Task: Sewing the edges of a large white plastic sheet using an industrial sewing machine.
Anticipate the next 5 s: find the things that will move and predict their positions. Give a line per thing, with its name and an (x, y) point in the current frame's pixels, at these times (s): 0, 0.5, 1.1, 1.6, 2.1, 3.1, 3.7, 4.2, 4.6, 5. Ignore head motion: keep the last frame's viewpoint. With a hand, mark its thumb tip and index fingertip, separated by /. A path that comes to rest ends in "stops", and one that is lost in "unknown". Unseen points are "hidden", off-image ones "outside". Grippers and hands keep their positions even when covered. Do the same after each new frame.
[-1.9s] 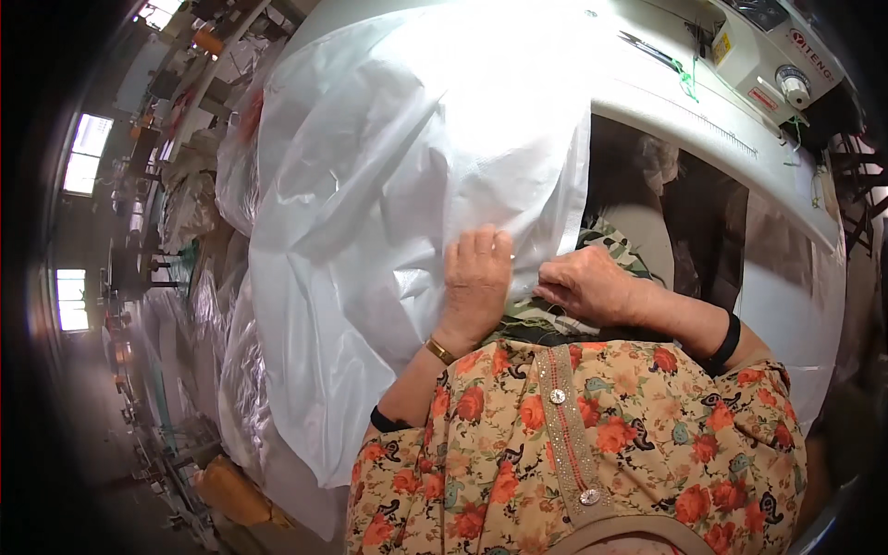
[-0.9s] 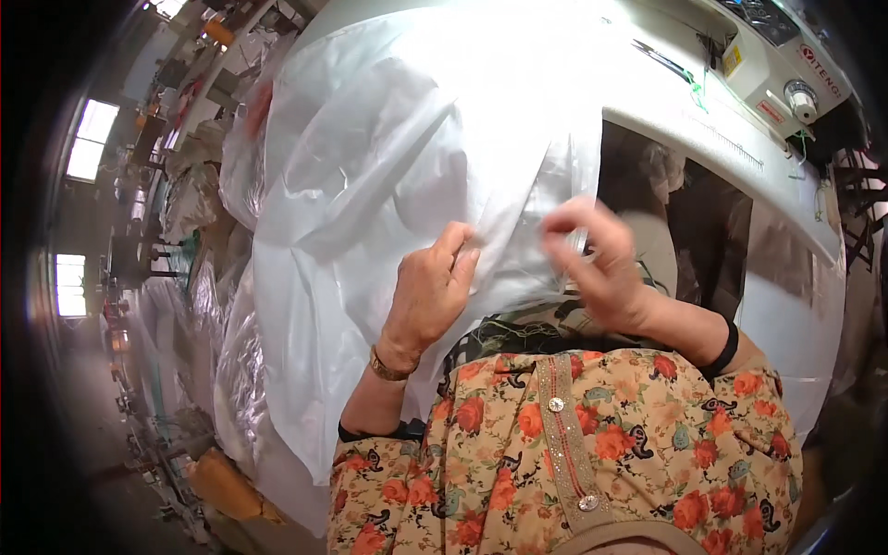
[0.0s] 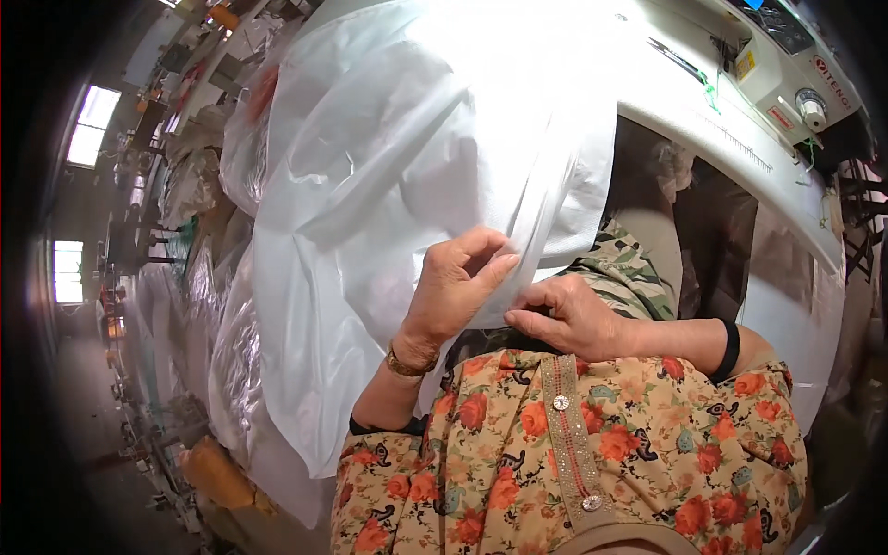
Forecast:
large white plastic sheet: (416, 180) (430, 171) (433, 189) (416, 178) (417, 118) (368, 203) (364, 203) (392, 154) (390, 123) (388, 112)
left hand: (509, 260)/(508, 256) (509, 261)/(506, 265) (350, 167)/(348, 162) (517, 280)/(521, 272) (439, 246)/(441, 244) (487, 269)/(492, 226) (490, 241)/(493, 223) (490, 243)/(488, 207) (471, 218)/(480, 203) (442, 220)/(450, 203)
right hand: (510, 314)/(515, 315) (502, 329)/(511, 319) (566, 280)/(558, 279) (525, 319)/(536, 305) (510, 150)/(502, 145) (516, 214)/(510, 197) (511, 218)/(519, 205) (501, 195)/(507, 183) (526, 140)/(551, 118) (559, 66)/(573, 50)

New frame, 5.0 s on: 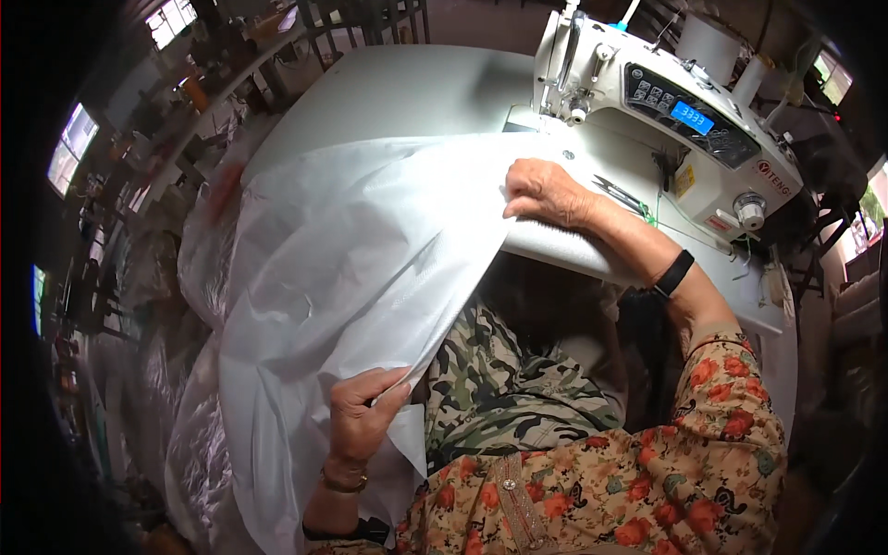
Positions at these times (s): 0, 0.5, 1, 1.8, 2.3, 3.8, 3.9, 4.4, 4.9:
large white plastic sheet: (347, 277) (379, 278) (390, 262) (368, 225) (359, 233) (384, 254) (376, 263) (386, 294) (384, 303)
left hand: (403, 388)/(409, 371) (456, 410)/(467, 392) (481, 368)/(470, 376) (516, 221)/(513, 224) (539, 171)/(535, 164) (249, 415)/(252, 401) (295, 412)/(296, 414) (412, 408)/(400, 378) (390, 423)/(385, 402)
right hand: (505, 217)/(519, 197) (521, 172)/(536, 157) (532, 176)/(552, 171) (531, 182)/(542, 169) (543, 171)/(542, 160) (425, 503)/(403, 512) (434, 448)/(431, 459) (440, 418)/(430, 402) (416, 447)/(411, 434)

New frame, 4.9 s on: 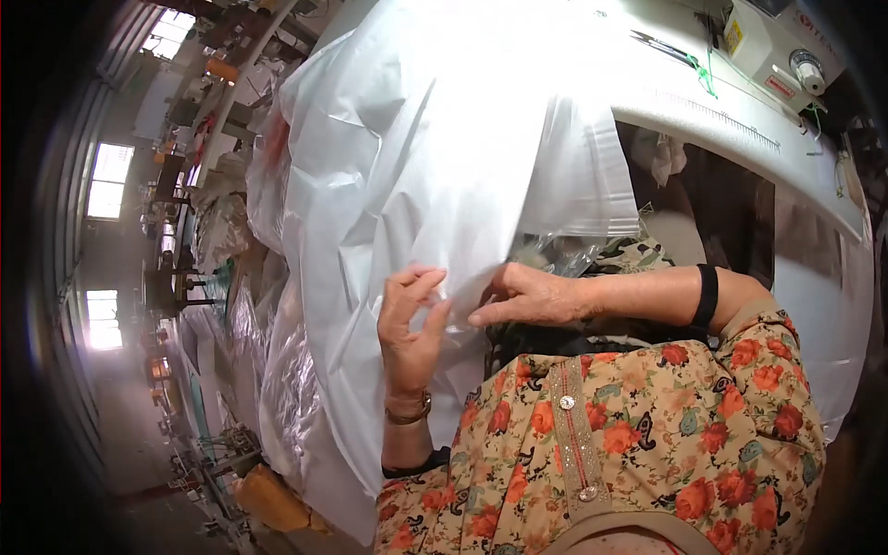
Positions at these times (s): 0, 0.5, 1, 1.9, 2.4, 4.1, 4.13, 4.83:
large white plastic sheet: (430, 173) (430, 182) (440, 208) (447, 208) (432, 218) (438, 223) (442, 220) (435, 210)
left hand: (446, 297)/(438, 273) (502, 295)/(488, 278) (523, 290)/(504, 286) (515, 298)/(491, 295) (466, 266)/(450, 282) (525, 306)/(523, 322) (526, 305)/(523, 317) (461, 281)/(476, 288)
right hand: (474, 322)/(473, 312) (506, 358)/(531, 333) (634, 250)/(647, 266) (582, 292)/(564, 276) (488, 336)/(488, 327) (526, 376)/(532, 356) (525, 379)/(531, 360) (627, 204)/(624, 202)

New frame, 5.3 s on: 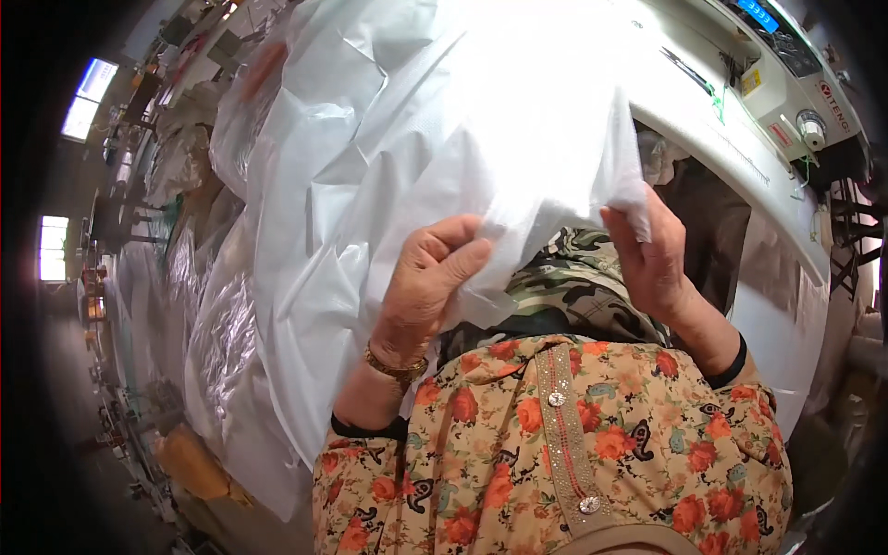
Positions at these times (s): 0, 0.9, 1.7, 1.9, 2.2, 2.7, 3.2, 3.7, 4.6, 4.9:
large white plastic sheet: (416, 166) (388, 192) (433, 87) (411, 113) (393, 155) (386, 179) (380, 188) (384, 181) (415, 88) (425, 76)
left hand: (480, 242)/(502, 229) (520, 228)/(536, 197) (516, 192)/(505, 193) (504, 223)/(494, 227) (510, 227)/(508, 237) (525, 247)/(513, 190) (506, 239)/(498, 182) (520, 222)/(517, 190) (484, 213)/(490, 197) (522, 234)/(521, 231)
right hand: (606, 213)/(610, 201) (549, 227)/(523, 203) (462, 165)/(447, 145) (505, 218)/(502, 202) (541, 211)/(527, 200) (539, 226)/(530, 220) (532, 216)/(529, 207) (525, 181)/(521, 173) (566, 94)/(577, 68) (576, 59)/(589, 33)

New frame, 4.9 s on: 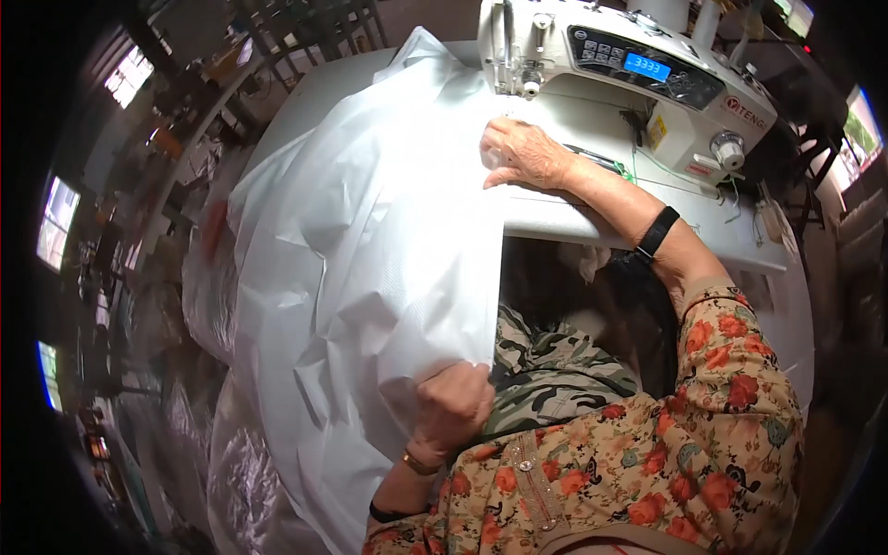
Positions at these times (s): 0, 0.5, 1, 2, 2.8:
large white plastic sheet: (361, 264) (368, 240) (354, 247) (306, 158) (336, 245)
left hand: (482, 380)/(480, 379) (485, 356)/(475, 367) (482, 317)/(473, 327) (415, 276)/(423, 267) (497, 329)/(489, 334)
right hand: (486, 195)/(492, 161) (488, 187)/(505, 157) (502, 220)/(514, 191) (409, 258)/(400, 247) (497, 192)/(498, 181)

